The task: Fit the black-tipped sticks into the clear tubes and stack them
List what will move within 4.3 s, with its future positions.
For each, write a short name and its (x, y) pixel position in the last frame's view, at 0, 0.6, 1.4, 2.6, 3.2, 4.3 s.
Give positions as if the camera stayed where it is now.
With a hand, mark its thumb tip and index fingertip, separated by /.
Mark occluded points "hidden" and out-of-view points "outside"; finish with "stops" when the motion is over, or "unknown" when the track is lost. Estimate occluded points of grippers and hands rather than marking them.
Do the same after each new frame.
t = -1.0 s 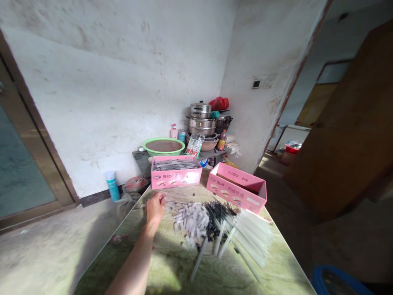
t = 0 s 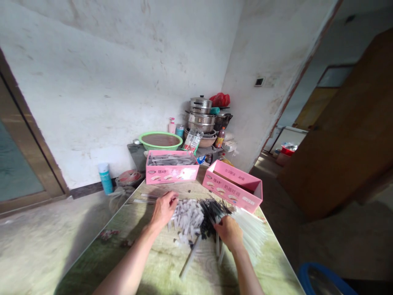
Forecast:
clear plastic tube: (217, 238) (215, 225) (215, 212) (212, 211) stops
black-tipped stick: (179, 199) (192, 206) (194, 212) (199, 213) hidden hidden
left hand: (177, 200)/(179, 198) (191, 211)/(194, 211) (198, 215)/(195, 213) (198, 211)/(200, 210) (186, 203)/(187, 200) (189, 204)/(189, 203)
right hand: (219, 226)/(219, 229) (215, 216)/(216, 223) (221, 207)/(221, 216) (217, 209)/(216, 212) stops

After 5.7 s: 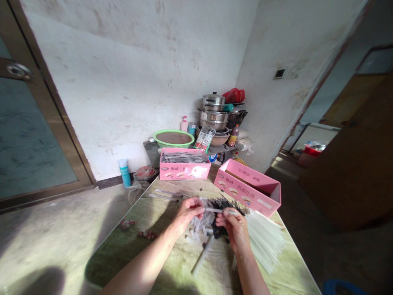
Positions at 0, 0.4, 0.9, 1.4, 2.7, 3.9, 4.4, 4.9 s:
clear plastic tube: (219, 211) (220, 211) (219, 211) (219, 212) (220, 212) (226, 216) (214, 216) (211, 221)
left hand: (207, 209)/(202, 208) (207, 206)/(204, 207) (206, 205)/(202, 214) (207, 210)/(201, 212) (209, 212)/(204, 213) (205, 229)/(209, 230) (203, 204)/(205, 205) (202, 206)/(205, 209)
right hand: (224, 212)/(224, 212) (225, 210)/(225, 217) (224, 211)/(225, 213) (225, 212)/(225, 213) (226, 210)/(226, 218) (228, 209)/(226, 212) (215, 215)/(211, 220) (211, 221)/(212, 232)

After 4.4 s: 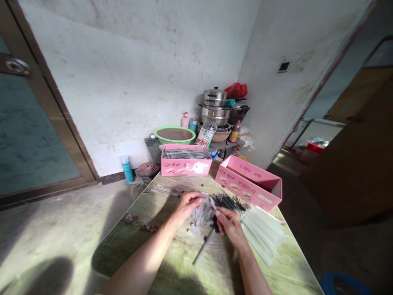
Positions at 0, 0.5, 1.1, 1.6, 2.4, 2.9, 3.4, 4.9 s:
clear plastic tube: (216, 211) (213, 215) (213, 215) (213, 215) (209, 204) (165, 189) (171, 190) hidden
left hand: (205, 199)/(207, 200) (204, 201)/(207, 204) (208, 206)/(207, 206) (209, 204)/(208, 207) (196, 190)/(195, 192) (154, 181)/(155, 184) (171, 183)/(173, 181) (205, 202)/(201, 196)
right hand: (217, 210)/(212, 214) (212, 216)/(213, 226) (212, 216)/(211, 226) (212, 215)/(215, 229) (221, 208)/(214, 218) (226, 206)/(221, 211) (235, 205)/(234, 212) (216, 231)/(220, 238)

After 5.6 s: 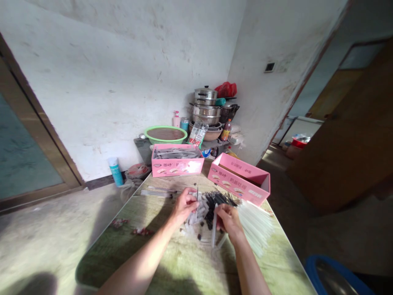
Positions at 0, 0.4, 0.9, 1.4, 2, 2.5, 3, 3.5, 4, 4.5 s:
clear plastic tube: (214, 226) (229, 205) (226, 206) (203, 210) (223, 199) (217, 203) (211, 203) stops
black-tipped stick: (197, 199) (209, 210) (209, 211) hidden hidden hidden hidden hidden hidden hidden
small black cap: (199, 237) (199, 237) (199, 237) (199, 237) (201, 243) (195, 196) (196, 200) hidden hidden hidden
left hand: (200, 204)/(197, 195) (205, 217)/(207, 211) (205, 215)/(207, 213) (189, 192)/(200, 192) (202, 247)/(202, 242) (197, 198)/(197, 200) (197, 198)/(196, 199) (198, 200)/(196, 201) (199, 201)/(195, 203) (197, 197)/(193, 205)
right hand: (215, 208)/(216, 216) (241, 200)/(240, 205) (236, 200)/(237, 205) (209, 208)/(212, 209) (229, 204)/(232, 204) (226, 204)/(227, 205) (222, 204)/(223, 205) stops

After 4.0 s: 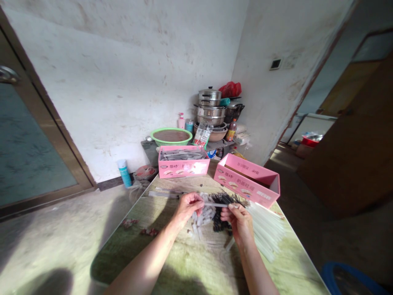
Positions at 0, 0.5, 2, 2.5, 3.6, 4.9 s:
clear plastic tube: (219, 205) (219, 204) (219, 205) (221, 205) (224, 222) (214, 221)
right hand: (228, 205)/(230, 208) (229, 205)/(230, 208) (230, 204)/(231, 209) (232, 204)/(233, 207) (220, 206)/(216, 211) (211, 213)/(212, 227)

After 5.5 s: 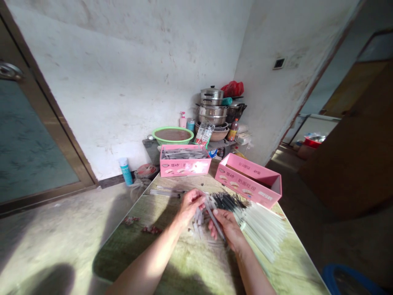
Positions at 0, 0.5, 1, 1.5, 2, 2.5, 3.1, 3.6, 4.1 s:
clear plastic tube: (214, 220) (165, 189) stops
clear plastic tube: (234, 240) (234, 240) (234, 240) (234, 240) (243, 250) (236, 219) (239, 217) (236, 218) (236, 218)
left hand: (206, 196)/(203, 196) (155, 182)/(154, 182) unknown
right hand: (215, 209)/(209, 216) (238, 201)/(234, 205) (242, 202)/(243, 213) (241, 218)/(244, 224) (236, 226)/(242, 229) (239, 205)/(240, 214) (245, 202)/(243, 209) stops

